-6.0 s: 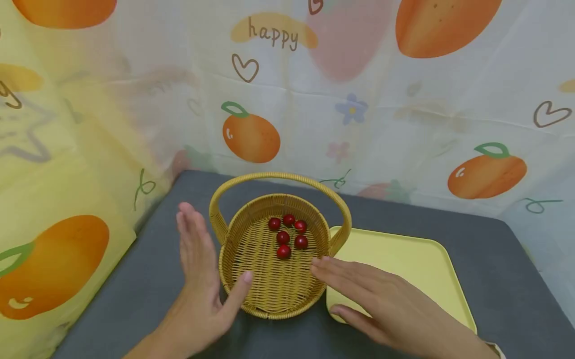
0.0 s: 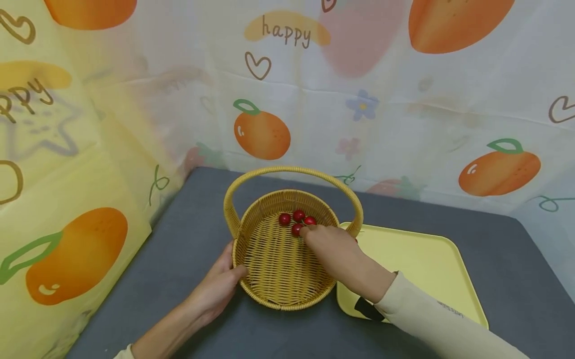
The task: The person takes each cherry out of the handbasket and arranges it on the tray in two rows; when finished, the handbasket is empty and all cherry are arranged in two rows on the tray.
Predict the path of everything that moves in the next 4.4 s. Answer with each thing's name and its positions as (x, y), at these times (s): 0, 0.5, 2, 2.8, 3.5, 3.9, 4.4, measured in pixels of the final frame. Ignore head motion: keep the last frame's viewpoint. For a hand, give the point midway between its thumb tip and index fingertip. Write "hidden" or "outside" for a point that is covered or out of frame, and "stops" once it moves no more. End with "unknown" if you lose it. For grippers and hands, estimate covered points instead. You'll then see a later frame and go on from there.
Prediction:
red cherry: hidden hidden (330, 272) (393, 253) (380, 247) stops
right hand: (307, 243) (306, 243) (322, 279) (381, 259) (373, 254) (373, 254) (374, 248)

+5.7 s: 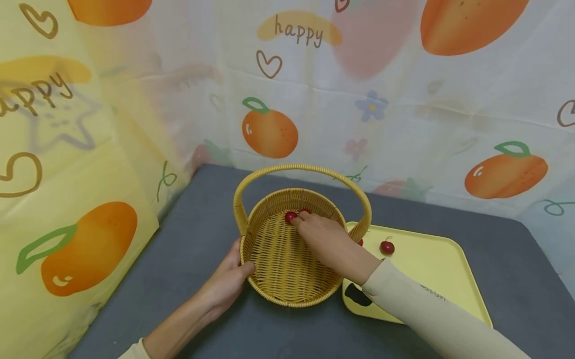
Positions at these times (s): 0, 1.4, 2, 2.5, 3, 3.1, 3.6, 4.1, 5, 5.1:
red cherry: hidden (349, 268) (418, 257) (420, 255) (418, 254) stops
right hand: (294, 230) (341, 274) (407, 263) (408, 256) (411, 255) (412, 255) (413, 252) (384, 258) (276, 214) (274, 207)

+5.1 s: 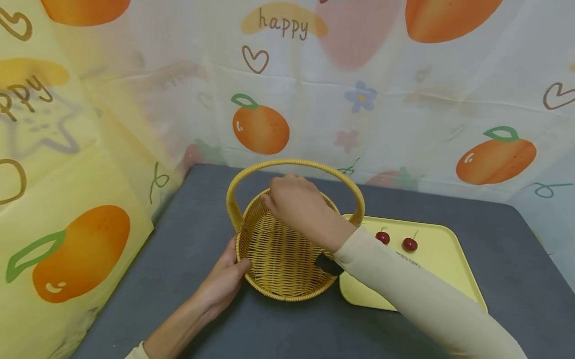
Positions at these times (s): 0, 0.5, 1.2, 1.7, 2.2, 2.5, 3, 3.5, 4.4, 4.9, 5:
red cherry: hidden hidden (272, 237) (311, 265) (372, 269) (368, 269) (356, 264) stops
right hand: (268, 203) (275, 209) (268, 231) (305, 270) (361, 275) (360, 275) (349, 268) (348, 267) (328, 253) (284, 216) (280, 211)

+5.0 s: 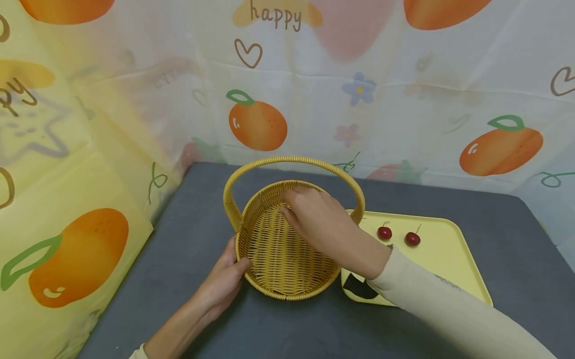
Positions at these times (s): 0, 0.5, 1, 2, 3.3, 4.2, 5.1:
red cherry: hidden hidden hidden (285, 222) (396, 258) (386, 262) (389, 264)
right hand: (279, 209) (285, 198) (289, 203) (280, 224) (388, 263) (379, 270) (379, 266)

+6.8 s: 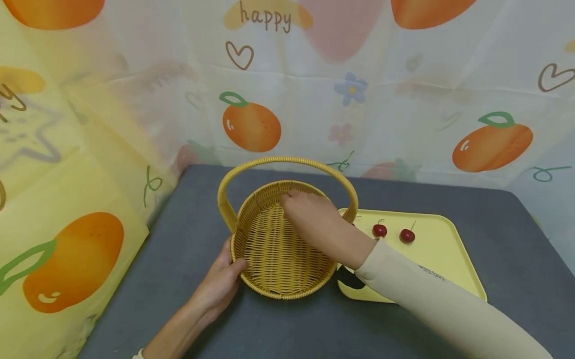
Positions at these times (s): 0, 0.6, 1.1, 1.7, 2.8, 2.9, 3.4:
right hand: (285, 212) (293, 209) (297, 213) (294, 226) (404, 265) (400, 261) (396, 270)

